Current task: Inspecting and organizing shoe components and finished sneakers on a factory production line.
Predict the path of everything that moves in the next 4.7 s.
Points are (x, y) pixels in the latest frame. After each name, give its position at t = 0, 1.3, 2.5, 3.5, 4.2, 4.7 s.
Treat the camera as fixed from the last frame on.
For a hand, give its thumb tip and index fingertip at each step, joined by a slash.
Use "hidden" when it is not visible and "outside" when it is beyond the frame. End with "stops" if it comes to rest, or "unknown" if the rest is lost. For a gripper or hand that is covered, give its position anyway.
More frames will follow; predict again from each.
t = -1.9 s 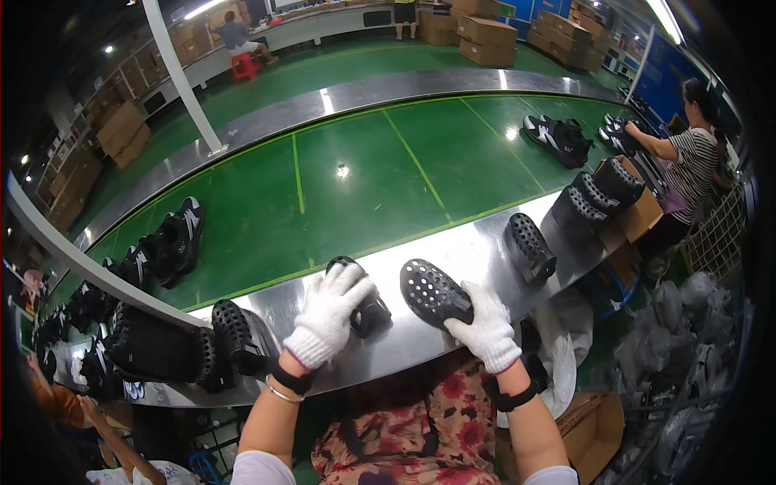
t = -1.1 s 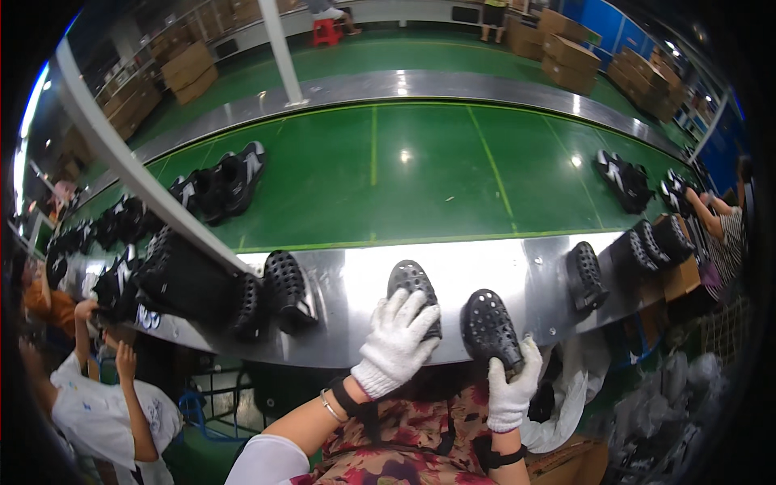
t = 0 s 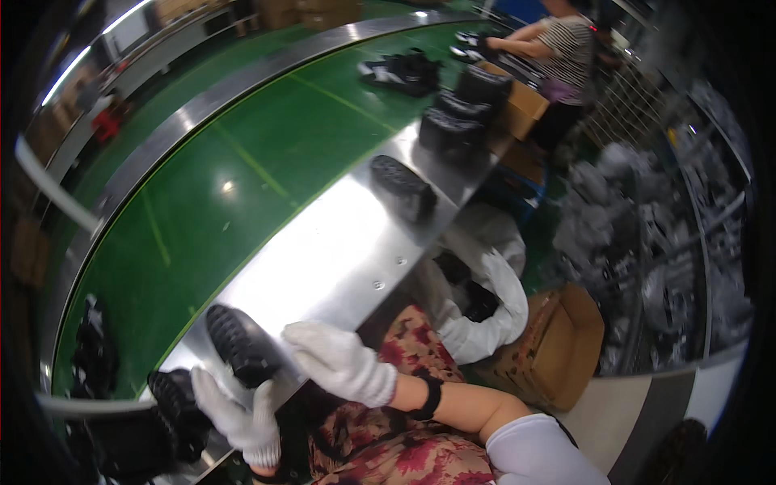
white woven sack: (475, 285) (474, 272) (470, 268) (460, 279) (467, 266) (485, 239)
black perforated shoe insert: hidden hidden hidden hidden (495, 269) (401, 282)
left hand: (260, 387)/(207, 370) (401, 312)/(398, 312) (432, 303)/(416, 305) (397, 295)/(402, 295) (432, 295)/(430, 301) (437, 344)/(428, 308)
right hand: (303, 352)/(293, 331) (467, 324)/(471, 292) (447, 302)/(444, 297) (451, 318)/(459, 315) (499, 273)/(498, 260) (434, 269)/(420, 253)

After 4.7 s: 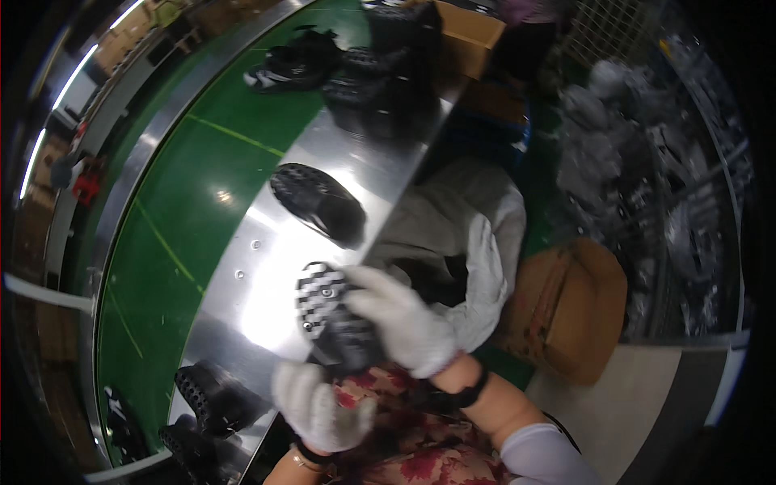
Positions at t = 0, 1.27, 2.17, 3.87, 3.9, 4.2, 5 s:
black perforated shoe insert: (333, 315) (246, 319) stops
black perforated shoe insert: hidden hidden hidden (425, 323) (425, 309) (373, 273) (305, 187)
left hand: (373, 395)/(324, 382) (341, 368)/(340, 348) (334, 353)/(333, 334) (445, 349)/(426, 315) (439, 343)/(420, 314) (379, 308)/(394, 287) (353, 308)/(342, 290)
right hand: (360, 302)/(346, 279) (432, 307)/(441, 285) (415, 291)/(418, 282) (461, 344)/(462, 302) (465, 333)/(470, 282) (380, 360)/(412, 262) (347, 202)/(368, 152)

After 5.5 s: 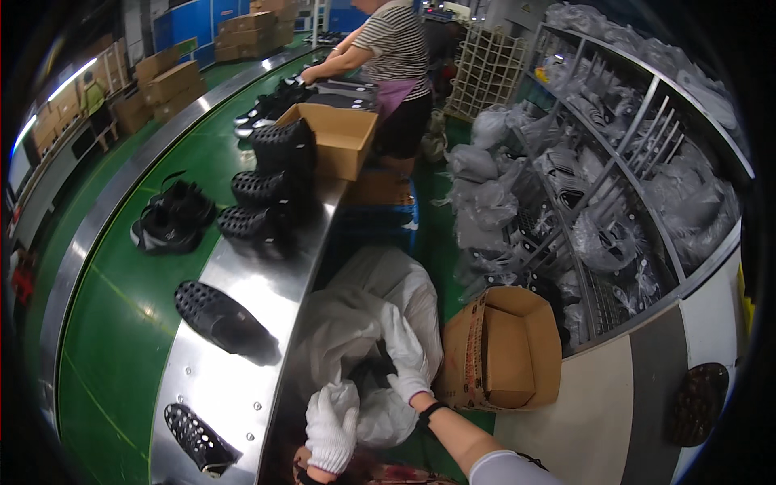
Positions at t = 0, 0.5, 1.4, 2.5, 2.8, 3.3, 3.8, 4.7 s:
black perforated shoe insert: hidden hidden (302, 443) (189, 444) (189, 444) (189, 444) (189, 444) hidden
black perforated shoe insert: hidden hidden hidden hidden hidden (395, 364) (304, 450) (180, 444)
left hand: (358, 412)/(327, 386) (335, 420)/(319, 402) (281, 442)/(276, 415) (217, 481)/(187, 466) (280, 477)/(265, 461) (317, 457)/(309, 438) (287, 441)/(280, 422) (200, 468)/(182, 454)
right hand: (390, 376)/(395, 365) (396, 368)/(398, 365) (378, 443)/(374, 429) (346, 416)/(340, 404) (363, 381)/(366, 376) (409, 375)/(410, 371) (381, 439)/(345, 390) (227, 479)/(211, 459)

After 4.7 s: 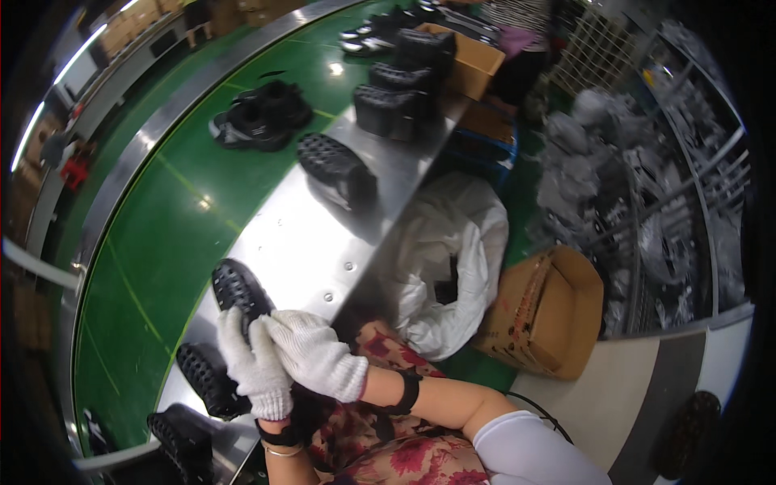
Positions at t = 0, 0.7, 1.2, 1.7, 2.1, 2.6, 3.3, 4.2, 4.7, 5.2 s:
white woven sack: (443, 264) (439, 268) (455, 256) (446, 249) (440, 255) (451, 260) (437, 262) (443, 255) (443, 246) (459, 230)
black perforated shoe insert: hidden hidden hidden hidden hidden hidden hidden hidden (446, 260) (470, 257)
left hand: (253, 327)/(237, 310) (425, 297)/(389, 254) (439, 274)/(432, 248) (476, 302)/(471, 286) (481, 323)/(484, 307) (467, 311)/(470, 290) (455, 335)/(448, 332) (434, 323)/(425, 322) (431, 303)/(428, 301) (447, 300)/(422, 251)
right hand: (282, 341)/(274, 315) (461, 310)/(480, 311) (517, 292)/(501, 271) (501, 224)/(490, 217) (482, 282)/(476, 276) (511, 276)/(502, 268) (444, 310)/(436, 296) (446, 279)/(436, 272) (460, 256)/(466, 256) (489, 253)/(486, 240)

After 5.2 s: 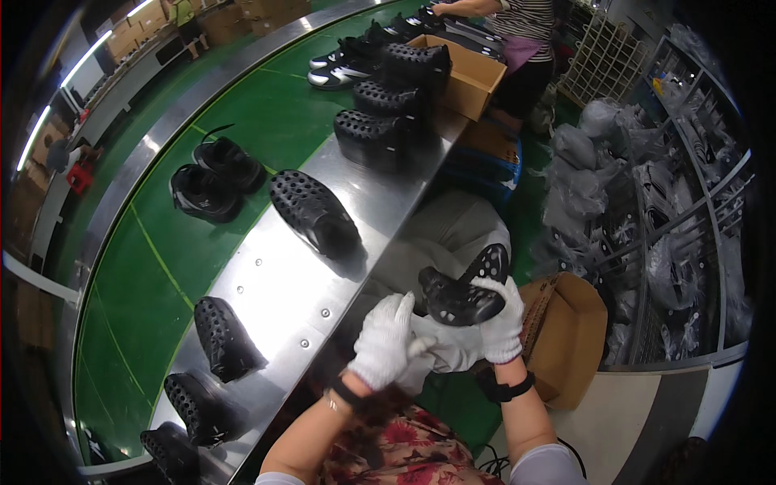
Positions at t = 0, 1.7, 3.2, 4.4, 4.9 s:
white woven sack: (446, 273) (429, 296) (429, 296) (429, 296) (429, 303)
black perforated shoe insert: (458, 299) (286, 356) hidden hidden hidden
black perforated shoe insert: (487, 269) (359, 331) (247, 392) (209, 369) (209, 369)
left hand: (433, 343)/(409, 291) (281, 324)/(272, 304) (217, 367)/(224, 325) (289, 420)/(274, 400) (393, 344)/(389, 333)
right hand: (480, 296)/(476, 283) (370, 282)/(352, 275) (285, 427)/(273, 359) (383, 329)/(388, 291) (411, 395)/(416, 385)

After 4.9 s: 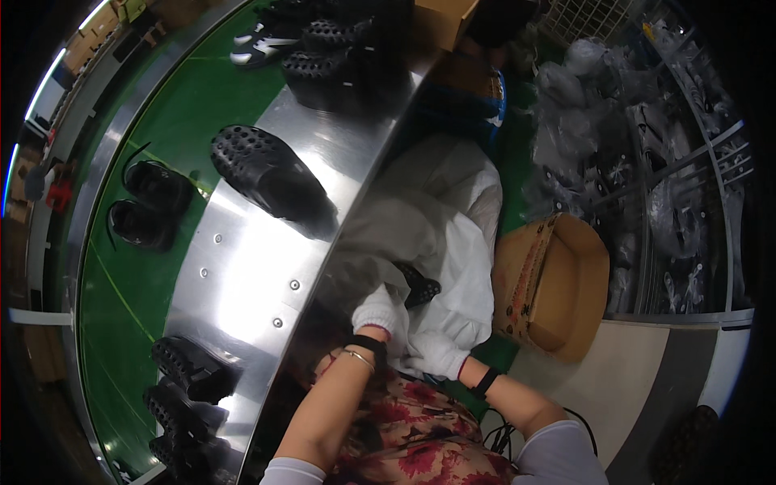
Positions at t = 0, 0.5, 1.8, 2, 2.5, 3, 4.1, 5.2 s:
white woven sack: (418, 255) (412, 246) (414, 243) (416, 239) (404, 345) (404, 345) (404, 345) (448, 272)
black perforated shoe insert: hidden hidden (424, 271) (444, 256) (396, 286) (285, 349) hidden hidden
black perforated shoe insert: hidden hidden (415, 300) (441, 292) (481, 312) (343, 397) (160, 423) (176, 423)
left hand: (385, 304)/(379, 292) (349, 320)/(347, 306) (343, 318)/(339, 312) (373, 297)/(360, 298) (382, 297)/(379, 270) (270, 358)/(270, 318) (159, 433)/(156, 425) (397, 298)/(371, 278)
right hand: (410, 357)/(414, 345) (408, 286)/(420, 277) (428, 281)/(433, 276) (455, 273)/(452, 270) (453, 291)/(429, 297) (288, 353)/(276, 335) (177, 447)/(169, 406) (428, 349)/(430, 334)

